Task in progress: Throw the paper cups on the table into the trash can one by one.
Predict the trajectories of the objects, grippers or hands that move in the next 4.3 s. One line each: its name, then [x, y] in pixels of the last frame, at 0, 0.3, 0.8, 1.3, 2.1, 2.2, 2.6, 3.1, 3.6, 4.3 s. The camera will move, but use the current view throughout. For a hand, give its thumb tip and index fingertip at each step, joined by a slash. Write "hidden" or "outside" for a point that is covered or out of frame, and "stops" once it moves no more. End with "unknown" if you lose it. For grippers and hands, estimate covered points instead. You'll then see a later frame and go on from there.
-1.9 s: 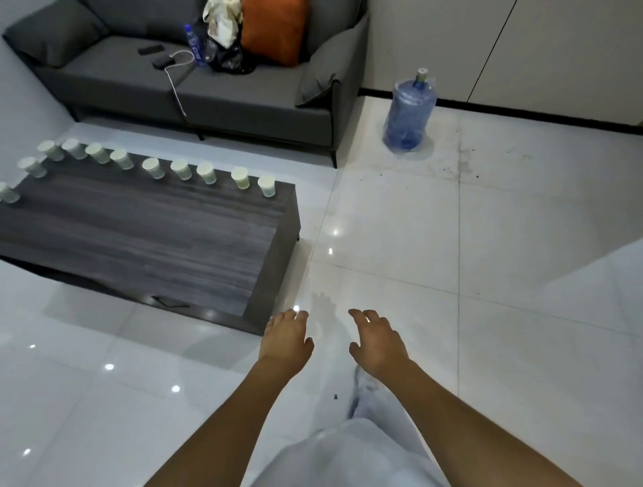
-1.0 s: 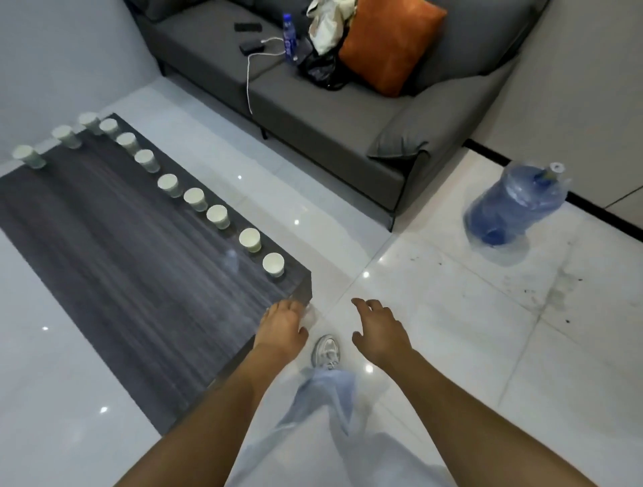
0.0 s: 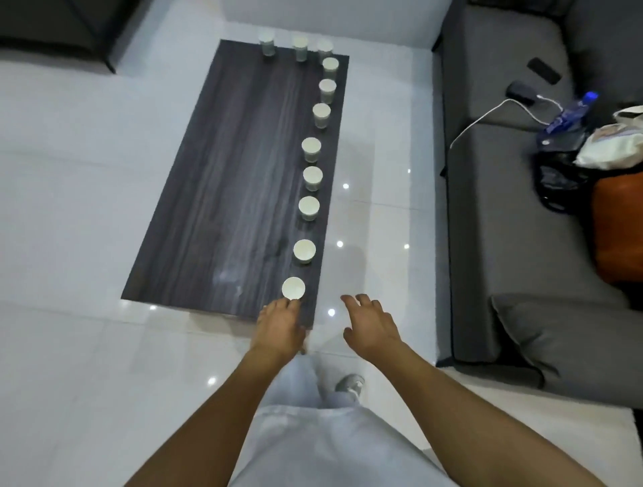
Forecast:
white paper cup: [293, 288] [293, 288] [293, 288] [296, 287] [258, 307] [242, 312] [129, 394] outside outside outside
white paper cup: [304, 251] [304, 251] [304, 251] [303, 252] [278, 270] [263, 272] [158, 335] outside outside outside
left hand: [299, 320]/[299, 296] [274, 304]/[270, 289] [269, 292]/[263, 280] [298, 278]/[286, 266] [261, 298]/[244, 287] [244, 304]/[225, 294] [122, 396]/[95, 381] outside outside outside
right hand: [351, 325]/[344, 292] [315, 290]/[311, 267] [304, 261]/[299, 241] [301, 252]/[294, 232] [276, 272]/[255, 257] [262, 275]/[240, 262] [151, 347]/[124, 331] outside outside outside

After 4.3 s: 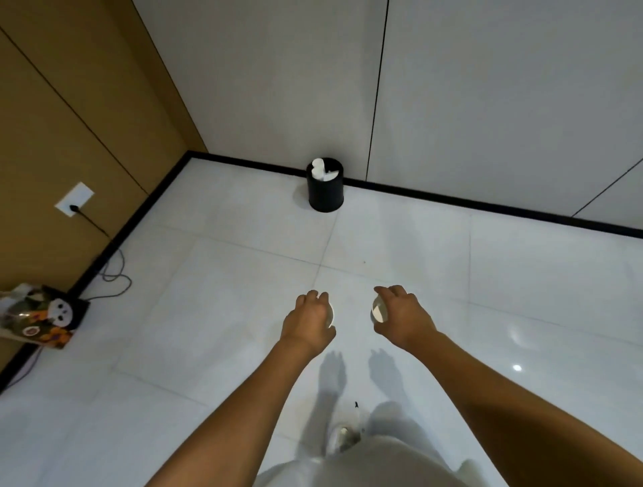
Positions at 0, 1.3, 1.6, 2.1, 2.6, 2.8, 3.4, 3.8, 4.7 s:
white paper cup: [325, 314] [300, 93] [299, 84] [304, 86] [305, 119] [310, 139] [319, 172] [315, 165] hidden
white paper cup: [381, 310] [328, 93] [328, 79] [318, 75] [313, 107] [314, 129] [319, 163] [318, 160] hidden
left hand: [331, 320]/[324, 297] [304, 94]/[299, 84] [303, 84]/[296, 76] [309, 84]/[296, 82] [311, 118]/[299, 118] [316, 138]/[305, 138] [325, 170]/[314, 168] [320, 165]/[308, 164] [309, 170]/[300, 184]
right hand: [375, 320]/[376, 285] [325, 96]/[326, 84] [326, 81]/[325, 71] [320, 77]/[311, 72] [314, 109]/[306, 106] [316, 131]/[308, 128] [321, 165]/[312, 162] [323, 164]/[311, 160] [303, 164]/[287, 172]

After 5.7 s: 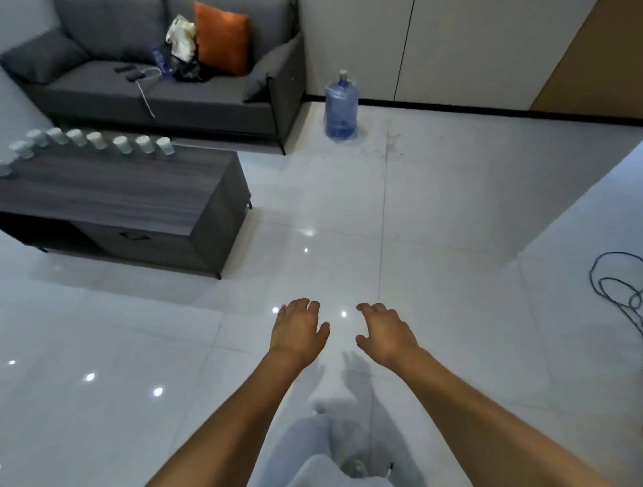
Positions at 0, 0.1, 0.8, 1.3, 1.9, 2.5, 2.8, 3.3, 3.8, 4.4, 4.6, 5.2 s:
white paper cup: [166, 146] [166, 146] [166, 146] [166, 146] [166, 146] [166, 146] [166, 146] [166, 146] [166, 146] [164, 141] [163, 131] [189, 98]
white paper cup: [146, 145] [146, 145] [146, 145] [146, 145] [146, 145] [146, 145] [146, 145] [146, 145] [146, 145] [149, 139] [145, 127] [169, 94]
left hand: [326, 319]/[317, 301] [321, 294]/[310, 280] [279, 156]/[272, 154] [249, 97]/[244, 100] [204, 68]/[197, 71] [178, 57]/[172, 64] [158, 73]/[155, 80] [138, 100]/[137, 108] [158, 131]/[150, 139] [167, 137]/[155, 143] [165, 127]/[153, 134] [191, 94]/[181, 100]
right hand: [359, 332]/[359, 302] [348, 305]/[348, 278] [298, 158]/[298, 147] [267, 96]/[266, 90] [219, 67]/[215, 64] [186, 50]/[177, 50] [159, 63]/[149, 65] [134, 93]/[124, 98] [146, 135]/[131, 140] [154, 136]/[143, 143] [150, 123]/[140, 132] [172, 91]/[168, 98]

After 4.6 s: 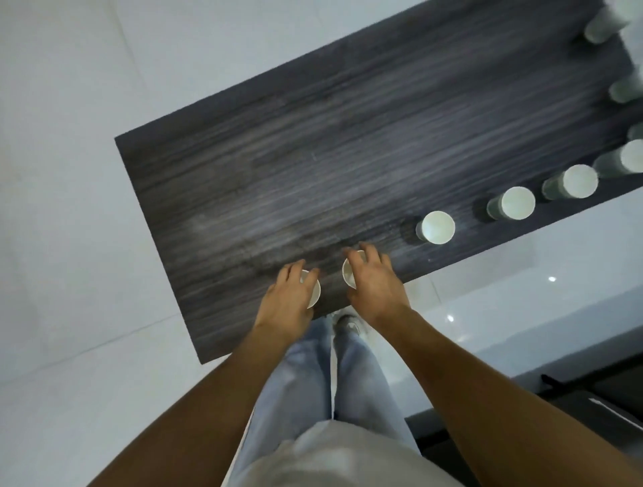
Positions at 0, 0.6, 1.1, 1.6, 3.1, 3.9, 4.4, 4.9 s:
white paper cup: [308, 288] [117, 388] outside outside outside outside outside outside
white paper cup: [355, 270] [150, 356] outside outside outside outside outside outside
left hand: [311, 304]/[316, 264] [127, 414]/[90, 351] outside outside outside outside outside outside
right hand: [350, 288]/[346, 246] [161, 379]/[117, 328] outside outside outside outside outside outside

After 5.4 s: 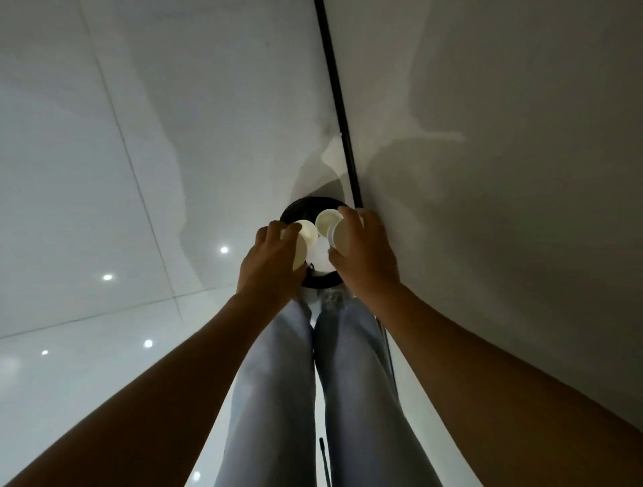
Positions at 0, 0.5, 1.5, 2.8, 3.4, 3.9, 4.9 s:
white paper cup: [296, 250] [303, 238] hidden hidden hidden hidden hidden
white paper cup: [341, 237] [330, 228] hidden hidden hidden hidden hidden
left hand: [308, 263]/[297, 225] [313, 259]/[309, 223] outside unknown
right hand: [330, 249]/[341, 207] [324, 240]/[326, 209] outside/[19, 420] unknown

